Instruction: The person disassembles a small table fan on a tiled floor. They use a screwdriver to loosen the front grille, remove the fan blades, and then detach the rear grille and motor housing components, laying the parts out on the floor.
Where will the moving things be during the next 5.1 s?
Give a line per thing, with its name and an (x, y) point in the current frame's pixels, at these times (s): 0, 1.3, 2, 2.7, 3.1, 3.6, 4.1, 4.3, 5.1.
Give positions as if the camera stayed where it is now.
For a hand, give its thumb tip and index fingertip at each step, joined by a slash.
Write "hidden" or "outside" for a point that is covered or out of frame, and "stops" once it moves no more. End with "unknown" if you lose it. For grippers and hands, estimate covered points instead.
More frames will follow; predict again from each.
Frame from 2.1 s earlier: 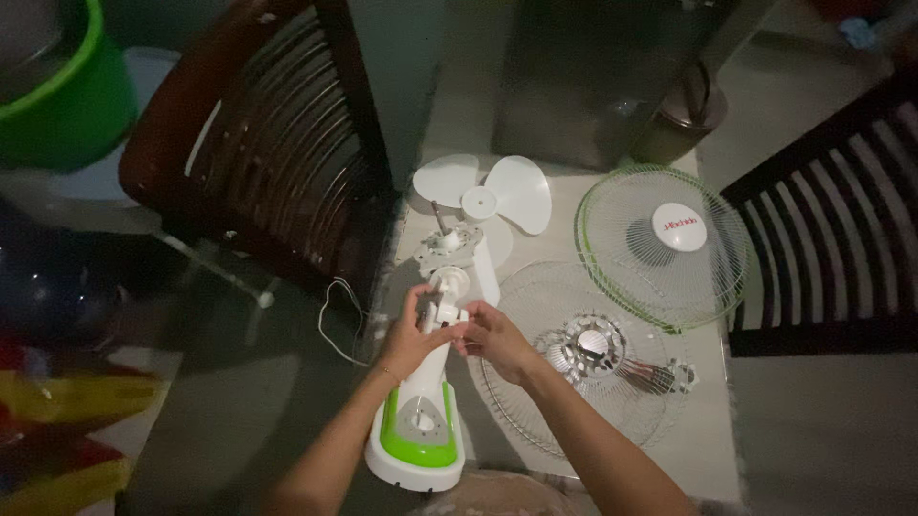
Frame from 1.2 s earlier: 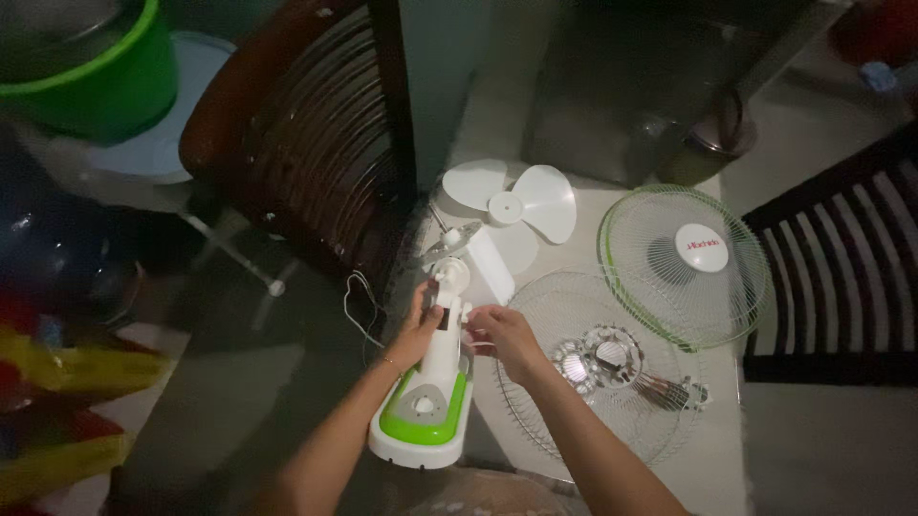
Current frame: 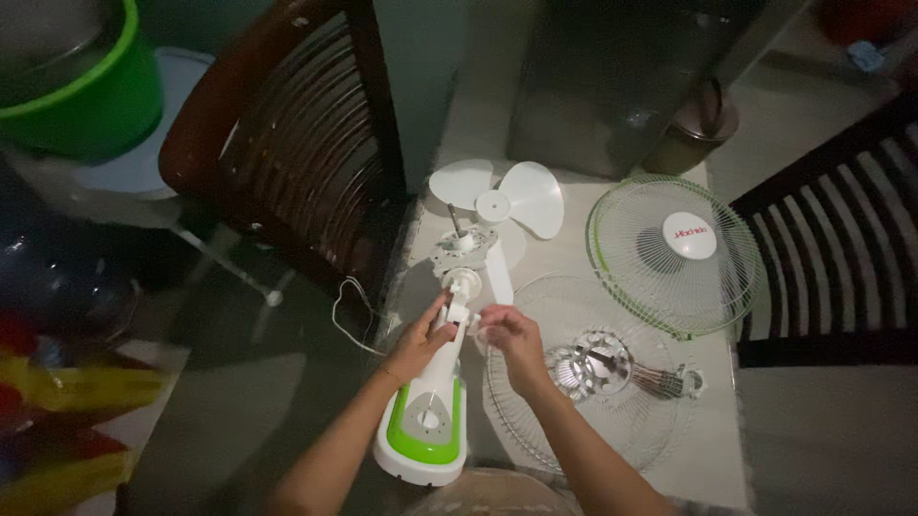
white and green fan stand: (430, 393) (419, 386) (439, 373) (450, 390) stops
white fan motor housing: (473, 262) (471, 272) (464, 271) (481, 270) (481, 262) (490, 261) stops
white wire rear grille: (585, 371) (584, 392) (690, 247) (690, 252) (669, 258) stops
bolt with white knob: (473, 322) hidden hidden hidden (477, 317) (487, 310) (491, 326) (492, 324) (495, 332)
left hand: (454, 329)/(448, 292) (432, 325)/(426, 296) (434, 323)/(423, 296) (452, 323)/(437, 297) (456, 325)/(440, 292) (470, 330)/(459, 296) (470, 334)/(462, 297) (471, 333)/(461, 292) (475, 340)/(469, 292)
right hand: (486, 322)/(484, 324) (549, 444)/(593, 404) (646, 268)/(682, 254) (618, 258)/(644, 236) (488, 307)/(476, 326) (491, 310)/(486, 326) (509, 327)/(507, 325) (488, 334)/(486, 327) (503, 324)/(493, 335)

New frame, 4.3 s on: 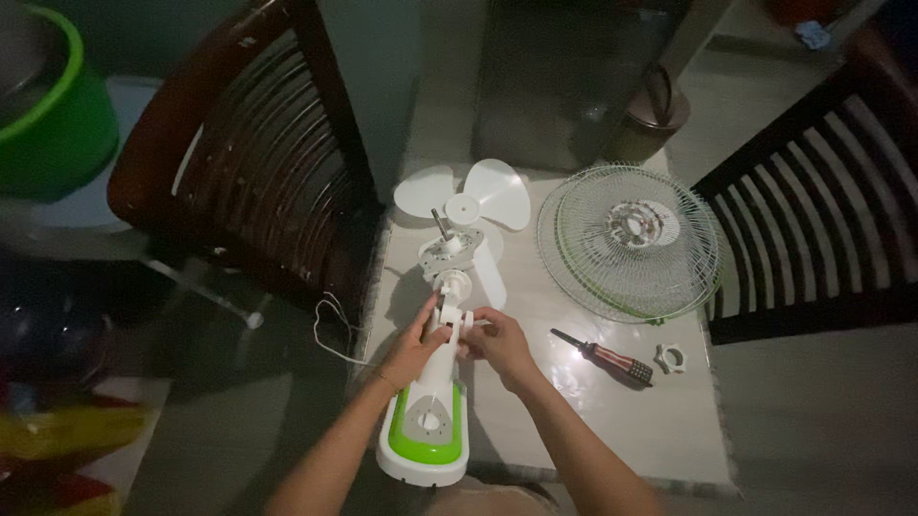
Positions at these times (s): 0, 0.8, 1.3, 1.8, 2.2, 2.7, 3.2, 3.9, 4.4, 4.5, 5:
right hand: (465, 331)/(462, 325) (478, 320)/(470, 332) (475, 336)/(474, 321) (489, 336)/(479, 319) (476, 334)/(475, 325) (482, 328)/(476, 313) (492, 322)/(480, 322) (472, 327)/(474, 316) (472, 332)/(469, 323) (483, 334)/(474, 319) (495, 323)/(487, 322)

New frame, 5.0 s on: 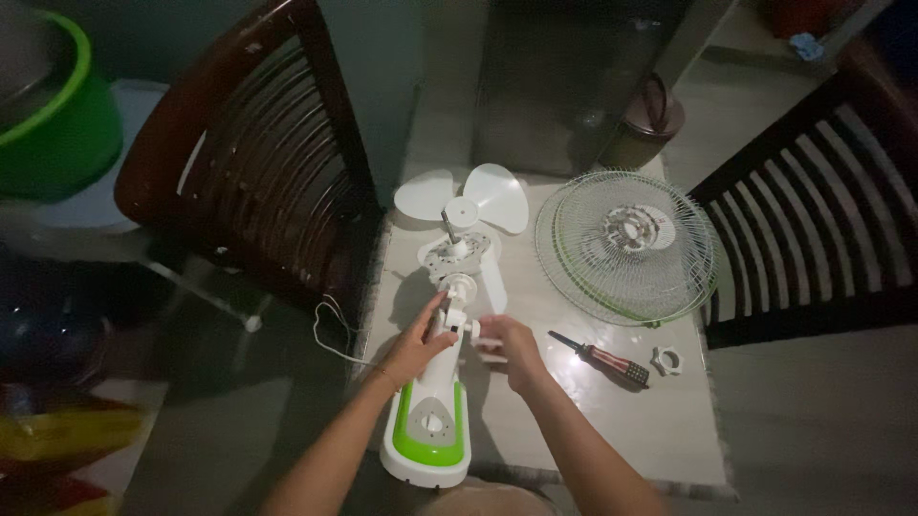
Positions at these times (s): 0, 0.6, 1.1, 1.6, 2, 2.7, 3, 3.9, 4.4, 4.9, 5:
white and green fan stand: (433, 394) (434, 397) (435, 391) (440, 389) (436, 388) (450, 405) (454, 408) (445, 404) stops
white fan motor housing: (465, 265) (468, 266) (479, 279) (485, 286) stops
left hand: (454, 339)/(444, 292) (457, 339)/(449, 295) (448, 330)/(438, 298) (437, 324)/(432, 307) (437, 325)/(435, 308) (453, 342)/(445, 335) (458, 345)/(443, 350) (450, 341)/(444, 345) stops
right hand: (492, 325)/(484, 325) (468, 340)/(478, 335) (472, 316)/(469, 322) (475, 325)/(461, 315) (456, 326)/(467, 326) (464, 333)/(470, 323) (468, 335)/(475, 326) (483, 327)/(479, 312) (468, 334)/(467, 327) (458, 334)/(471, 338) (466, 338)/(472, 334)

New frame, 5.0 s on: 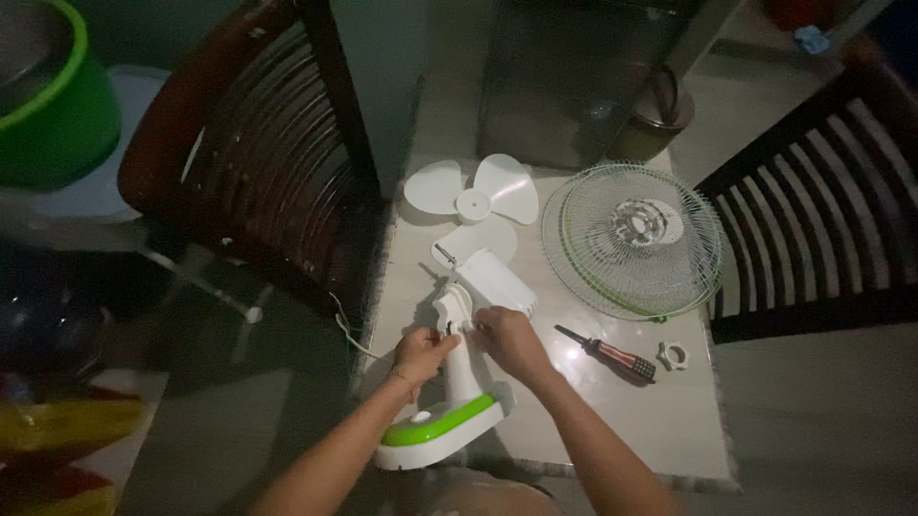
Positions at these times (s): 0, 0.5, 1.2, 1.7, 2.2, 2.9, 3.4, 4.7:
bolt with white knob: (478, 328) hidden hidden hidden (519, 295) (541, 367) stops
left hand: (456, 339)/(449, 345) (458, 338)/(450, 346) (458, 341)/(451, 345) (460, 339)/(451, 341) (449, 335)/(446, 336) (454, 329)/(446, 331) (449, 328)/(446, 322) (463, 343)/(437, 313)
right hand: (476, 334)/(482, 330) (462, 330)/(482, 346) (486, 352)/(470, 333) (471, 334)/(481, 337) (529, 301)/(531, 298) (543, 366)/(558, 357) (452, 361)/(463, 348) (464, 337)/(442, 341)

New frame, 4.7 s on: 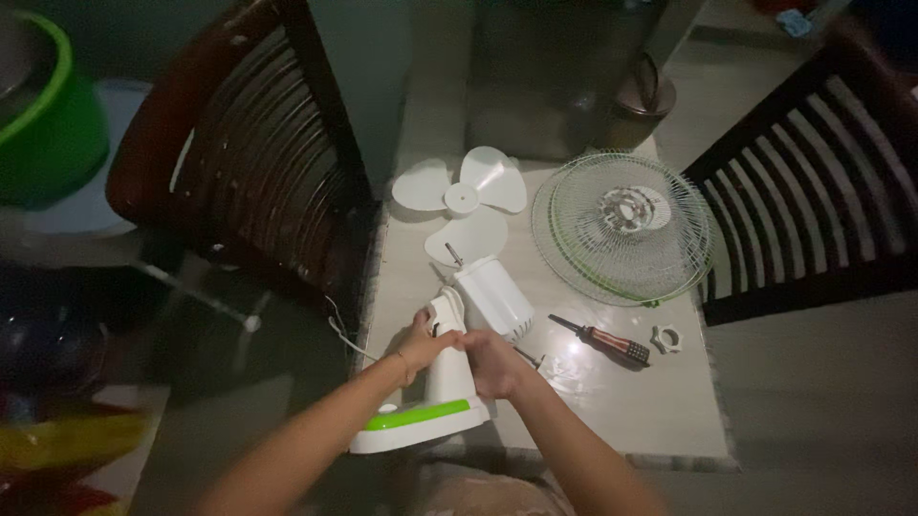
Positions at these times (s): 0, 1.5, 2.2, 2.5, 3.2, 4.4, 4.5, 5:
white and green fan stand: (439, 391) (444, 397) (499, 415) (512, 427) (474, 399) (444, 402) stops
white fan motor housing: (492, 295) (526, 243) (577, 289) (601, 313) (563, 284) (519, 255) (519, 257) (526, 259)
left hand: (458, 340)/(431, 313) (479, 344)/(470, 324) (494, 319)/(509, 324) (520, 323)/(522, 325) (509, 367)/(508, 323) (477, 362)/(470, 295) (481, 365)/(466, 292) (481, 367)/(474, 297)
right hand: (458, 335)/(437, 340) (542, 296)/(517, 256) (607, 329)/(575, 304) (627, 361)/(603, 336) (584, 327)/(562, 300) (548, 296)/(524, 275) (548, 295)/(525, 276) (555, 298)/(527, 276)

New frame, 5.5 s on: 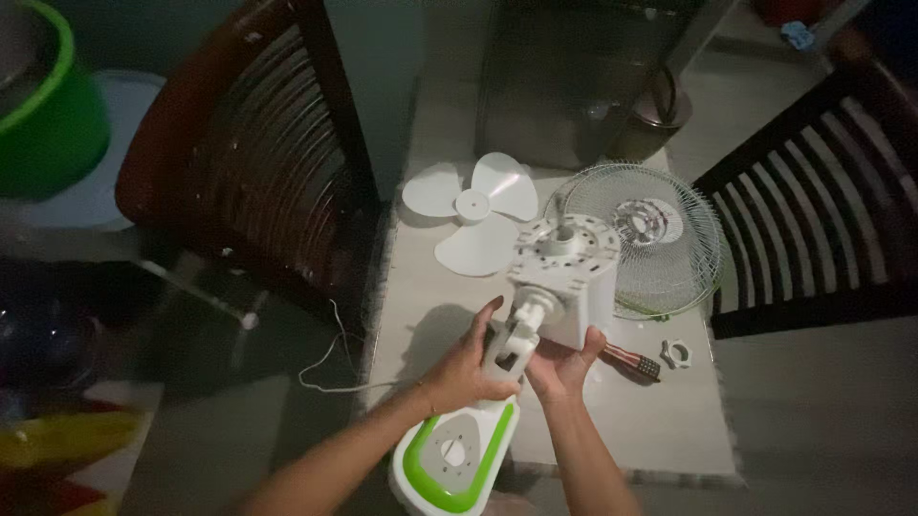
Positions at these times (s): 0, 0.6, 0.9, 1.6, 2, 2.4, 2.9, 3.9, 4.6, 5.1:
white and green fan stand: (468, 424) (438, 402) (425, 391) (441, 381) (440, 375) (437, 367) (436, 356) stops
white fan motor housing: (565, 280) (546, 268) (535, 291) (528, 288) (519, 296) (514, 292) (520, 304) stops
copper and black screwdriver: (625, 360) (625, 360) (625, 360) (625, 360) (625, 360) (625, 360) (635, 368) (605, 389) (578, 382) (580, 405)
left hand: (513, 392)/(495, 298) (486, 378)/(488, 320) (474, 385)/(493, 325) (482, 373)/(486, 323) (474, 368)/(486, 324) (470, 368)/(481, 325) (464, 353)/(483, 327) (501, 360)/(501, 367) (505, 363)/(502, 363) (515, 384)/(515, 388)
right hand: (595, 330)/(559, 294) (589, 313)/(526, 297) (526, 341)/(519, 327) (527, 338)/(516, 323) (518, 340)/(510, 330) (513, 339)/(505, 335) (576, 378)/(575, 369) (582, 413)/(588, 405) (582, 409)/(592, 402) (570, 443)/(545, 394)

